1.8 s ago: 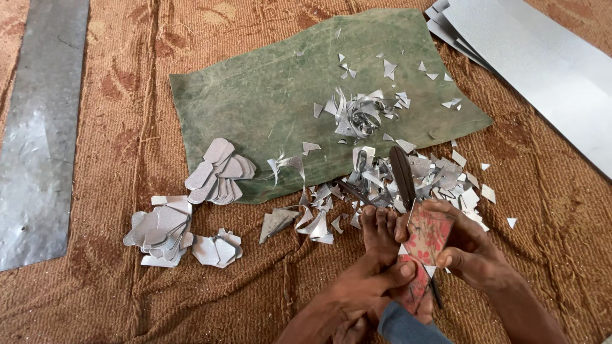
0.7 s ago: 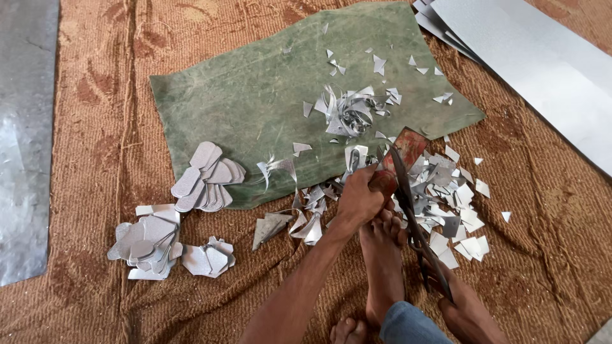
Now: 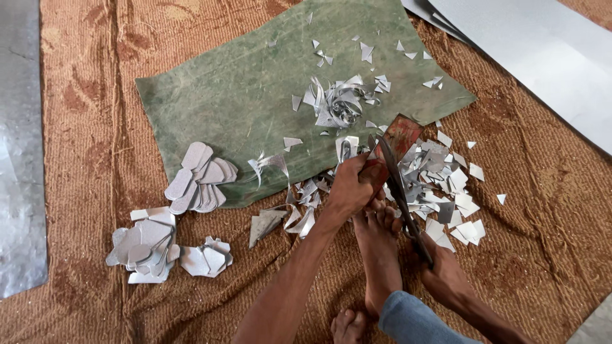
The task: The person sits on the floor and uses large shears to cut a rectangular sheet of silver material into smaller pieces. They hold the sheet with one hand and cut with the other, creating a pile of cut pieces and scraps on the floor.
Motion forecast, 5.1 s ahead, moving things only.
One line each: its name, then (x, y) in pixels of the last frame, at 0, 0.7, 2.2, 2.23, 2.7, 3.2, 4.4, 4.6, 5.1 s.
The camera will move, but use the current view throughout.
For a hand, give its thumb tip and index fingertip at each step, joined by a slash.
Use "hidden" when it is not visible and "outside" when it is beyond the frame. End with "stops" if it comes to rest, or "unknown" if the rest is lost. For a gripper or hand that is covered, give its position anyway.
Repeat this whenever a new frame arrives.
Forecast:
large dark shears: (402, 203) (397, 184) (409, 212) (409, 214) (406, 208) stops
notched template, red on one side and dark on the other: (390, 153) (367, 201) (388, 155) (388, 155) (390, 151) (390, 154) (300, 146) stops
left hand: (377, 170)/(384, 166) (373, 212)/(376, 201) (373, 170)/(380, 178) (373, 170)/(380, 178) (374, 167)/(381, 172) (370, 168)/(366, 162) (355, 152)/(347, 141) (364, 150)/(349, 138) (363, 159)/(358, 152)
right hand: (422, 261)/(412, 246) (407, 243)/(415, 217) (440, 289)/(433, 253) (439, 288)/(432, 251) (422, 261)/(417, 230) (426, 262)/(415, 255) (432, 280)/(424, 237) (431, 279)/(420, 237) (432, 283)/(424, 244)

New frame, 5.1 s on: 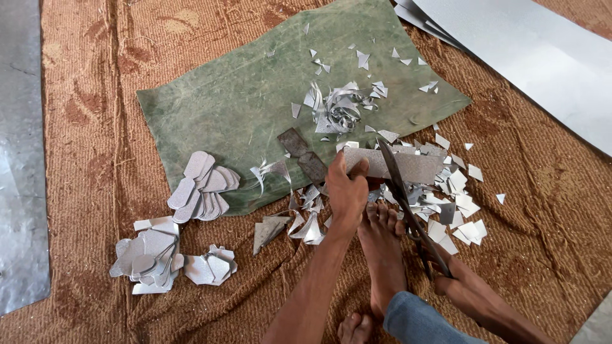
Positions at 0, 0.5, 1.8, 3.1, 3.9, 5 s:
small silver strip: (392, 165) (391, 165) (317, 159) (384, 151) (395, 163) (393, 171)
left hand: (363, 164)/(358, 157) (363, 162)/(358, 165) (290, 153)/(292, 139) (361, 152)/(365, 134) (370, 164)/(374, 150) (374, 167)/(376, 152)
right hand: (437, 286)/(427, 246) (422, 265)/(412, 234) (423, 234)/(425, 200) (431, 264)/(431, 253) (428, 270)/(411, 246) (430, 271)/(419, 237)

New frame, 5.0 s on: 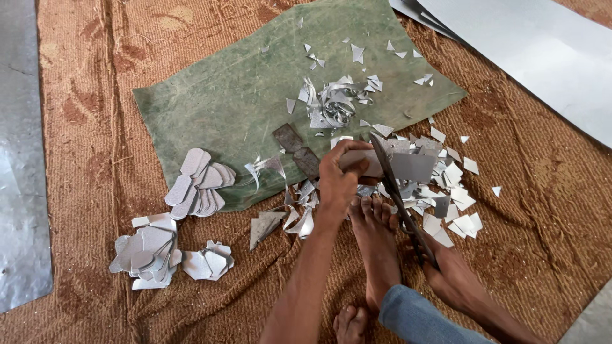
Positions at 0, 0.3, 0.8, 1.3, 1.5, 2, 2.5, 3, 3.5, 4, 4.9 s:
large dark shears: (400, 203) (387, 199) (387, 199) (387, 199) (387, 199) (387, 199) (387, 199) (387, 199) (387, 199) (402, 201) (400, 197)
small silver strip: (387, 164) (331, 157) (335, 174) (331, 185) (325, 178) (304, 178) (325, 192) (303, 186) (342, 205) (356, 184) (362, 189)
left hand: (368, 161)/(370, 146) (324, 177)/(312, 173) (320, 191)/(314, 181) (324, 192)/(322, 180) (316, 192)/(305, 179) (298, 195)/(289, 186) (317, 199)/(320, 189) (291, 191)/(291, 186) (340, 226)/(308, 188) (353, 195)/(342, 148) (361, 198)/(355, 151)
right hand: (426, 263)/(415, 230) (402, 230)/(403, 207) (341, 192)/(339, 179) (337, 182)/(342, 190) (333, 200)/(337, 196) (341, 195)/(342, 191) (333, 194)/(332, 193) (341, 192)/(343, 202) (360, 188)/(360, 202) (419, 265)/(436, 238) (425, 264)/(412, 248)

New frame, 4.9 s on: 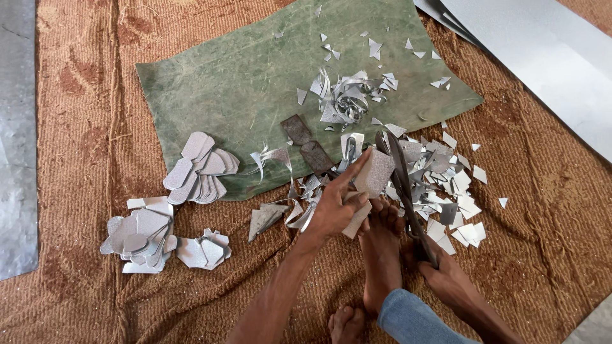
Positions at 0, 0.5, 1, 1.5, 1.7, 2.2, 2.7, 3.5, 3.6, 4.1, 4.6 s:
large dark shears: (406, 201) (405, 200) (405, 201) (403, 203) (402, 202) (403, 201) (400, 188) (404, 202) stops
small silver strip: (368, 189) (360, 182) (356, 183) (352, 185) (351, 180) (354, 174) (364, 198) (361, 193) (359, 187) (367, 189) (364, 184)
left hand: (366, 198)/(365, 150) (357, 189)/(362, 156) (356, 188)/(370, 154) (347, 193)/(369, 163) (352, 195)/(372, 162) (343, 183)/(375, 165) (370, 202)/(355, 180) (357, 186)/(366, 180) (354, 174)/(356, 163) (369, 177)/(374, 175) (370, 174)/(371, 169)
right hand: (421, 269)/(410, 252) (418, 258)/(409, 252) (420, 259)/(411, 247) (418, 273)/(409, 235) (420, 264)/(414, 240) (413, 253)/(418, 236) (408, 251)/(395, 236) (413, 263)/(427, 247) (408, 257)/(420, 247) (433, 279)/(420, 243) (418, 258)/(412, 251)

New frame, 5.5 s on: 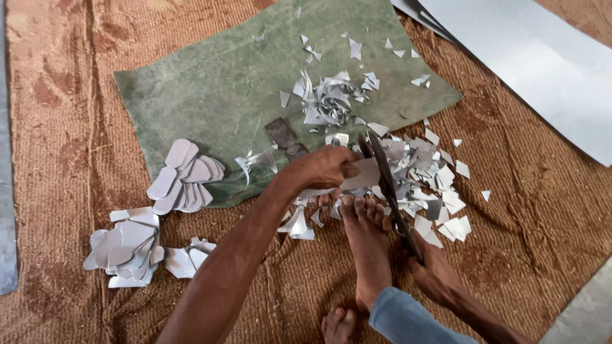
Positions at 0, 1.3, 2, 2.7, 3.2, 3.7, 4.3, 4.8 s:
large dark shears: (392, 201) (397, 193) (399, 188) (394, 195) stops
notched template, red on one side and dark on the other: (287, 140) (287, 140) (287, 140) (275, 118) (299, 274) outside stops
small silver strip: (346, 180) (270, 200) hidden hidden hidden hidden hidden hidden
gray triangular template: (254, 224) (254, 224) (254, 224) (254, 224) (254, 224) (254, 224) (250, 228) outside
handful of curled silver scraps: (297, 222) (297, 222) (297, 222) (297, 222) (297, 222) (292, 214) (278, 109) hidden
left hand: (358, 175)/(360, 163) (262, 200)/(258, 178) (168, 139)/(142, 124) (285, 105)/(271, 80) (289, 249)/(282, 230) (238, 242)/(233, 224) (267, 227)/(248, 209) outside
right hand: (410, 262)/(405, 236) (407, 243)/(413, 225) (365, 205)/(370, 187) (401, 232)/(405, 216) (333, 238)/(327, 222) (303, 224)/(267, 196) (289, 137)/(273, 100) (382, 198)/(376, 180)

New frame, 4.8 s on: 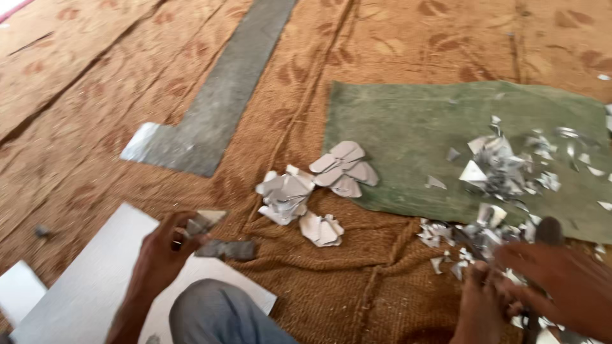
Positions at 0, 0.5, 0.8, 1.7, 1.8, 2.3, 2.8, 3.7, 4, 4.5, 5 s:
gray triangular template: (203, 223) (295, 270) (336, 291) (257, 280) (252, 287) (239, 287) (232, 249) (197, 336) outside outside hidden
large rectangular silver sheet: (115, 282) (115, 282) (115, 282) (115, 282) (151, 331) (160, 316) (177, 210) (188, 230) (165, 226) (153, 252) (153, 252)
small gray oblong template: (153, 339) (153, 339) (153, 339) outside outside outside hidden hidden outside hidden hidden
left hand: (204, 237)/(196, 218) (327, 303)/(334, 300) (286, 304)/(268, 282) outside/(248, 316) (268, 341)/(245, 316) outside/(215, 337) (216, 307)/(207, 295) (182, 315)/(184, 329) (101, 323)/outside (284, 203)/(264, 211) (292, 224)/(272, 227)
right hand: (501, 285)/(498, 267) (403, 283)/(400, 270) (330, 284)/(330, 269) (251, 278)/(255, 270) (244, 283)/(239, 263) (241, 284)/(240, 263) (237, 244)/(231, 221) (203, 307)/(225, 332) (299, 241)/(310, 246) (316, 149)/(308, 124) (336, 178)/(316, 158)

